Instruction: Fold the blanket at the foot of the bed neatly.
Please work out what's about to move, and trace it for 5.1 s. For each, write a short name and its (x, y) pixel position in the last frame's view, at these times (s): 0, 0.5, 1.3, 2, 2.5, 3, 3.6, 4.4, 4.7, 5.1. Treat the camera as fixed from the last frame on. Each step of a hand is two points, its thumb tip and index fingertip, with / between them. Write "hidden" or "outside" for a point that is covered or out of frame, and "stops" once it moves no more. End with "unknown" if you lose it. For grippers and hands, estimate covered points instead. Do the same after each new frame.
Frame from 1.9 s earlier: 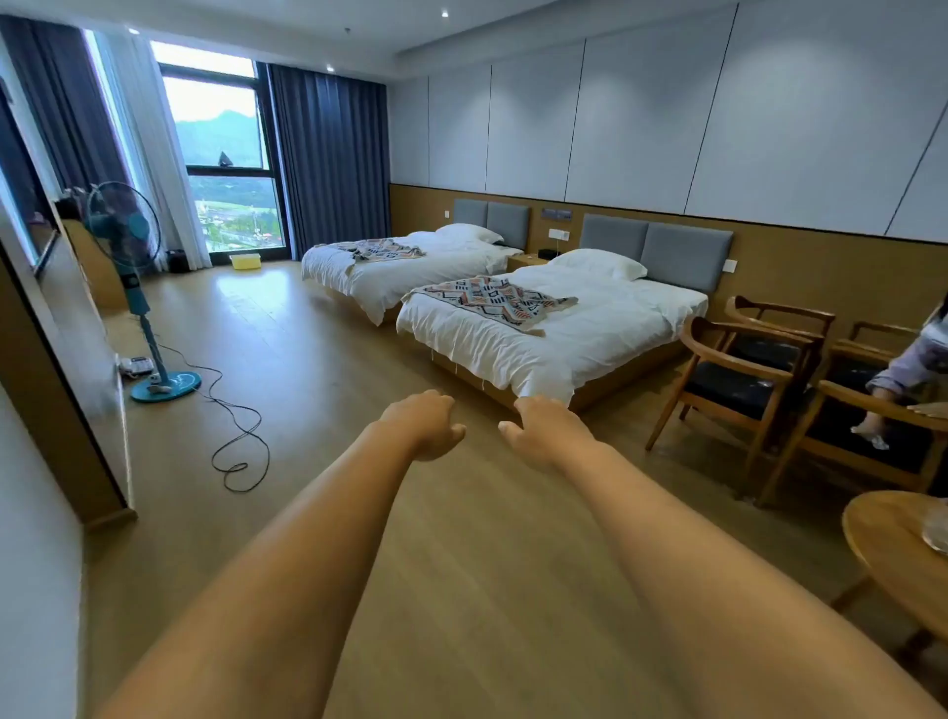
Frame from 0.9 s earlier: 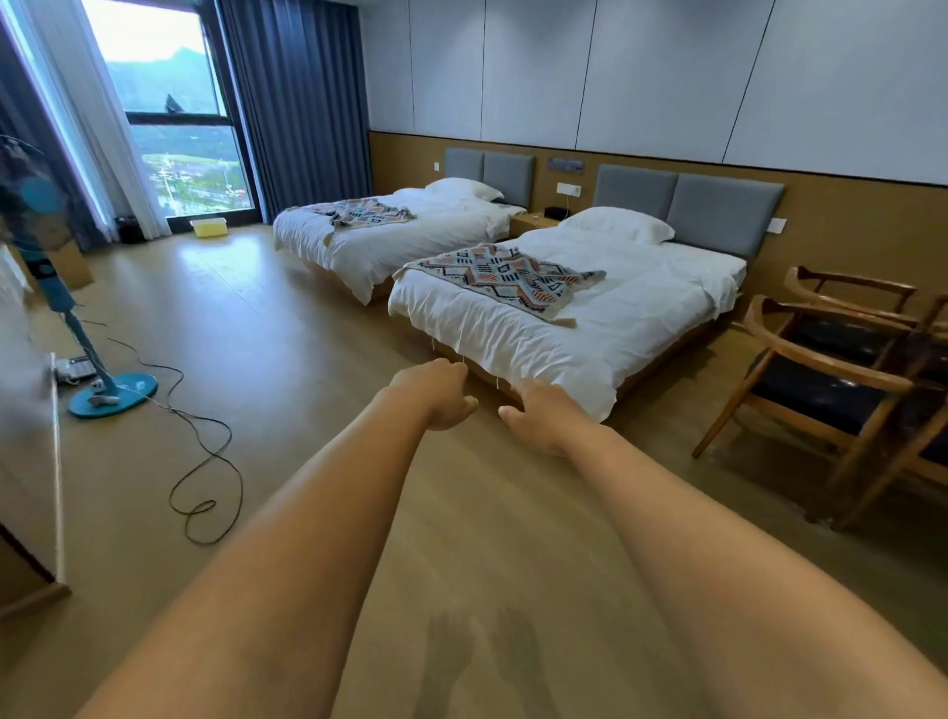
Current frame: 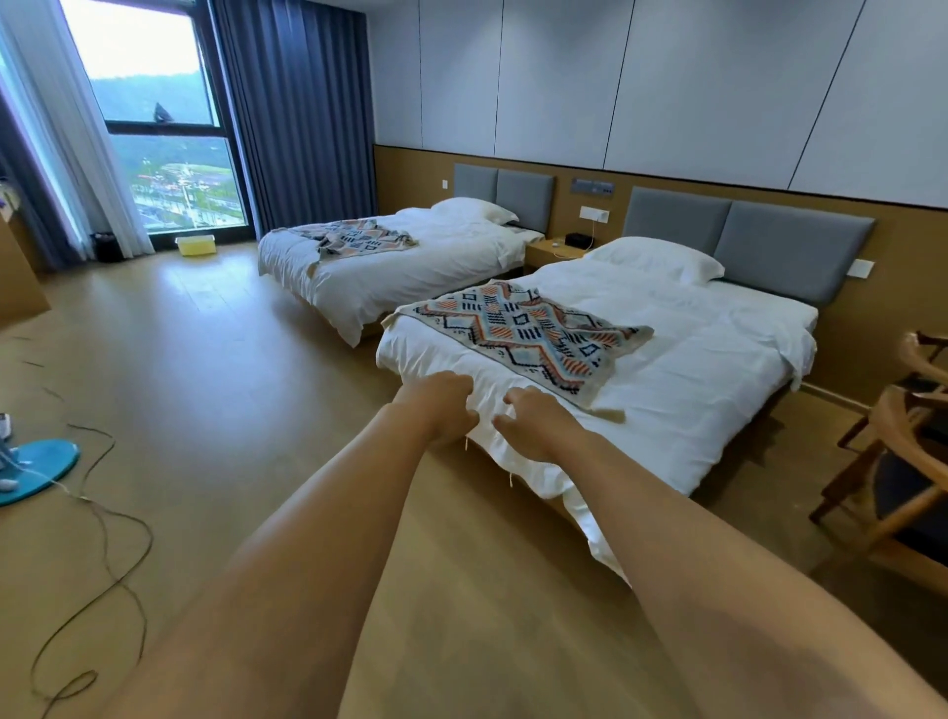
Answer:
left hand: (476, 407)/(468, 383) (445, 307)/(440, 298) (457, 248)/(455, 247) (448, 236)/(447, 237) (464, 237)/(463, 239) (482, 277)/(482, 280) (534, 291)/(538, 290) (546, 305)/(551, 299) (536, 303)/(539, 299) (508, 314)/(510, 310)
right hand: (495, 415)/(506, 395) (464, 313)/(475, 310) (472, 257)/(477, 256) (460, 239)/(465, 243) (477, 243)/(480, 248) (497, 281)/(501, 287) (543, 297)/(548, 298) (549, 304)/(561, 301) (539, 304)/(550, 303) (530, 321)/(544, 321)

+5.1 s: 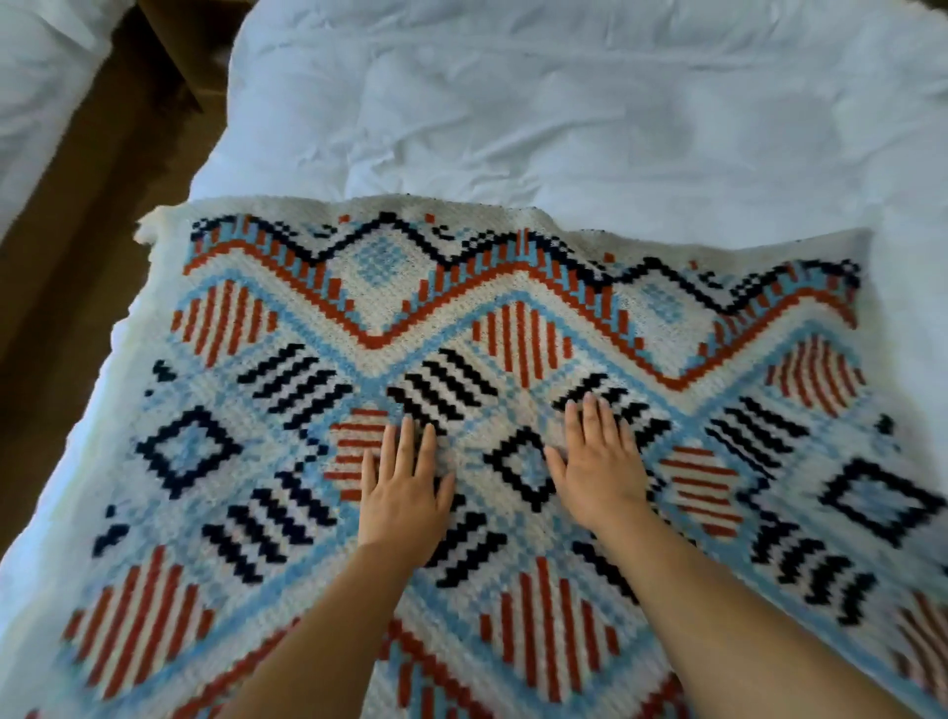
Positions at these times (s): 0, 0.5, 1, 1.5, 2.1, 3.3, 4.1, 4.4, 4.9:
patterned knit blanket with tassels: (521, 467) (521, 467) (521, 467) (521, 467) (619, 334) (583, 445) (605, 445) (566, 457) (527, 463)
left hand: (450, 465)/(426, 417) (573, 583)/(545, 511) (777, 405)/(740, 355) (773, 293)/(759, 260) (832, 222)/(804, 194) outside/(932, 478) outside outside outside
right hand: (547, 436)/(577, 393) (645, 562)/(673, 499) (824, 407)/(837, 356) (848, 255)/(864, 263) (895, 194)/(909, 167) (947, 500)/outside outside outside (857, 581)/(905, 636)

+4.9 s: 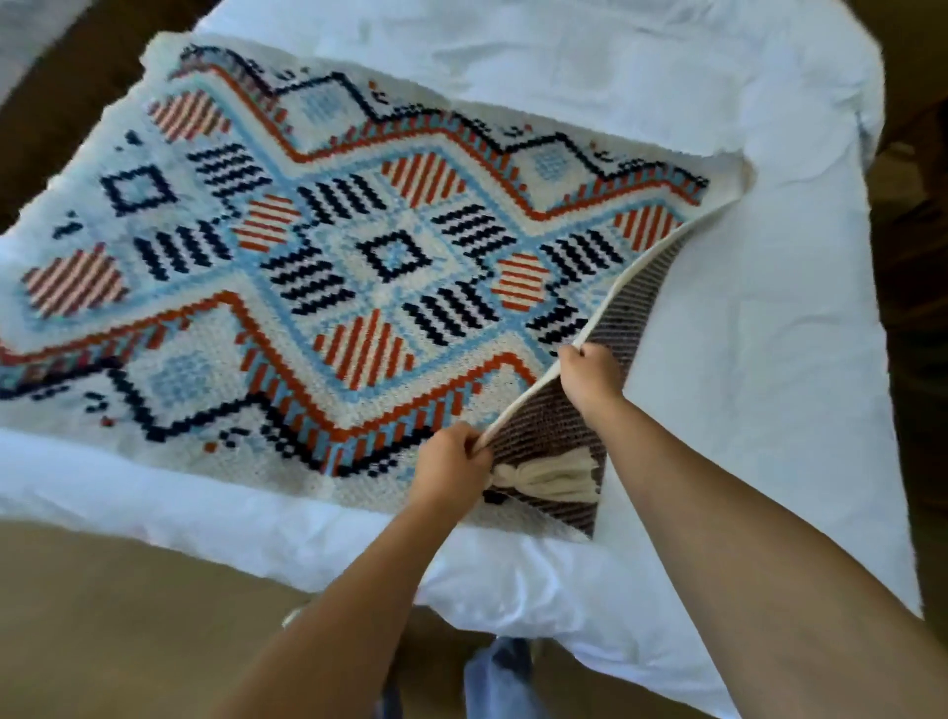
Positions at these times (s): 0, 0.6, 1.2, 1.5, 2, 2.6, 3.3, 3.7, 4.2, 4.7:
patterned knit blanket with tassels: (388, 267) (140, 249) (53, 213) (32, 207) (61, 226) (122, 193) (232, 237) (202, 191) (186, 123) (171, 107)
left hand: (480, 446)/(484, 456) (66, 418)/(80, 402) outside outside outside (86, 143)/(96, 152) (284, 147)/(311, 130) (274, 72)/(269, 71) (168, 46)/(162, 44) (186, 11)/(181, 17)
right hand: (564, 346)/(571, 369) (187, 278)/(189, 309) (22, 249)/(31, 282) outside outside (117, 159)/(96, 170) (234, 164)/(254, 181) (245, 123)/(251, 136) (144, 82)/(163, 93) (146, 85)/(168, 94)

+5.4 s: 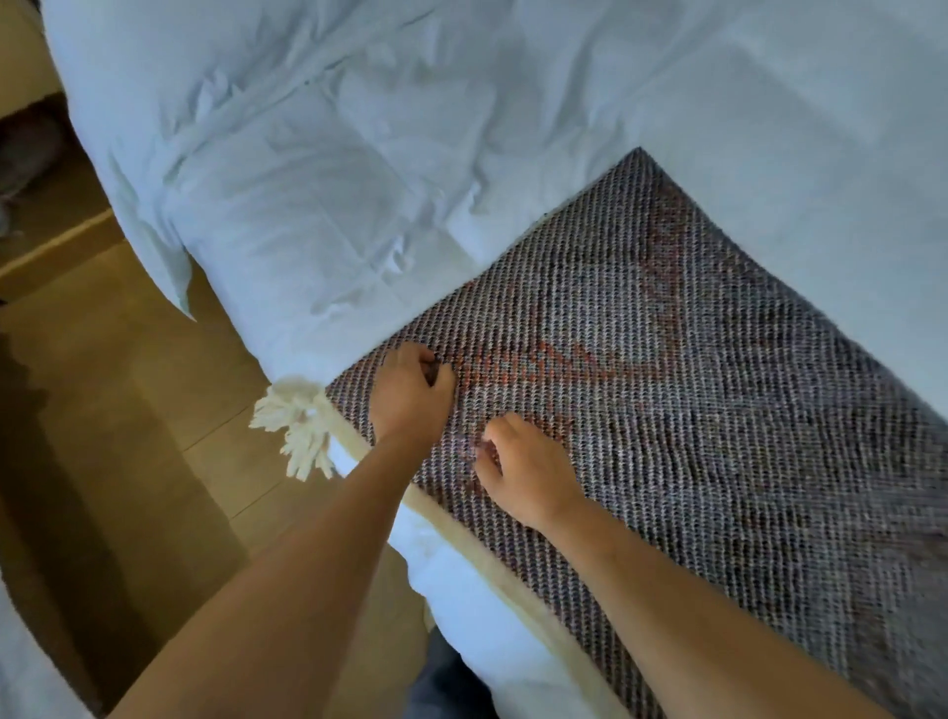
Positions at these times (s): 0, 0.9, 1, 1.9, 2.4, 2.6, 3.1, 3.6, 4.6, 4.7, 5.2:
patterned knit blanket with tassels: (704, 497) (614, 359) (608, 332) (642, 461) (642, 461) (675, 459) (659, 423) (626, 387) (591, 349) (595, 343) (585, 342)
left hand: (444, 361)/(431, 359) (603, 159)/(581, 172) (592, 134)/(573, 149) (774, 409)/(779, 362) outside/(944, 564) outside outside (772, 394)/(757, 406) (468, 286)/(448, 284) (450, 314)/(426, 317) (389, 354)/(368, 358)
right hand: (473, 443)/(486, 442) (652, 149)/(665, 163) (654, 104)/(664, 115) (795, 446)/(844, 424) (937, 699)/outside outside (918, 712)/outside (684, 453)/(694, 464) (415, 313)/(444, 314) (401, 353)/(438, 357) (319, 384)/(355, 377)

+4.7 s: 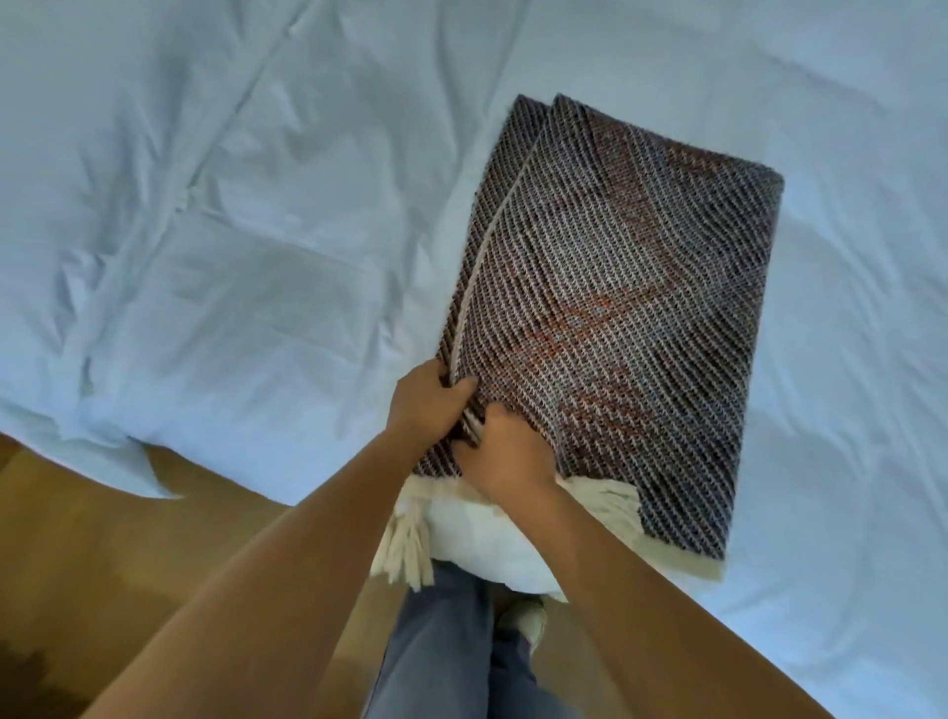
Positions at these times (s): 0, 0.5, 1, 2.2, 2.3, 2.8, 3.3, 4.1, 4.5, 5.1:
patterned knit blanket with tassels: (607, 326) (604, 332) (605, 343) (599, 347) (601, 349) (601, 349) (593, 337) (585, 329) (582, 326) (577, 332)
left hand: (475, 373)/(456, 388) (443, 441)/(427, 456) (402, 455)/(387, 468) (424, 491)/(385, 451) (459, 477)/(428, 406) (509, 431)/(453, 378) (535, 222)/(500, 222) (526, 129)/(504, 134) (586, 144)/(583, 92) (614, 159)/(593, 150)
right hand: (457, 435)/(486, 417) (402, 511)/(421, 479) (498, 522)/(498, 511) (671, 524)/(730, 508) (658, 509)/(729, 459) (603, 490)/(646, 436) (552, 292)/(582, 248) (540, 188)/(562, 153) (630, 177)/(672, 185) (647, 158)/(672, 138)

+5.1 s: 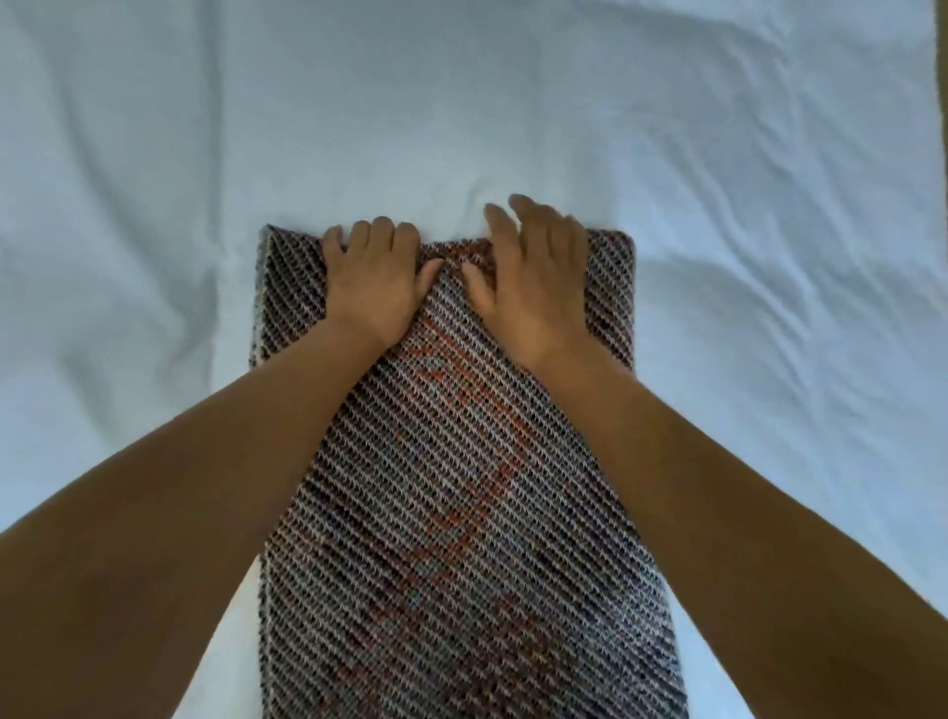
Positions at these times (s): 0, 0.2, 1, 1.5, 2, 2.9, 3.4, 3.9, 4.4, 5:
patterned knit blanket with tassels: (459, 489) (461, 490) (461, 490) (467, 498) (468, 506) (468, 498) (474, 610) outside outside (467, 708)
left hand: (429, 254)/(400, 236) (471, 301)/(461, 241) (381, 429)/(306, 377) (292, 458)/(270, 483) (384, 495)/(332, 434) (395, 339)/(361, 289) (374, 395)/(345, 397) outside outside (688, 717)/(550, 673)
right hand: (467, 264)/(495, 214) (480, 364)/(511, 299) (492, 438)/(534, 374) (451, 489)/(481, 420) (501, 482)/(502, 416) (520, 321)/(551, 280) (600, 408)/(621, 378) outside outside (609, 637)/(562, 631)

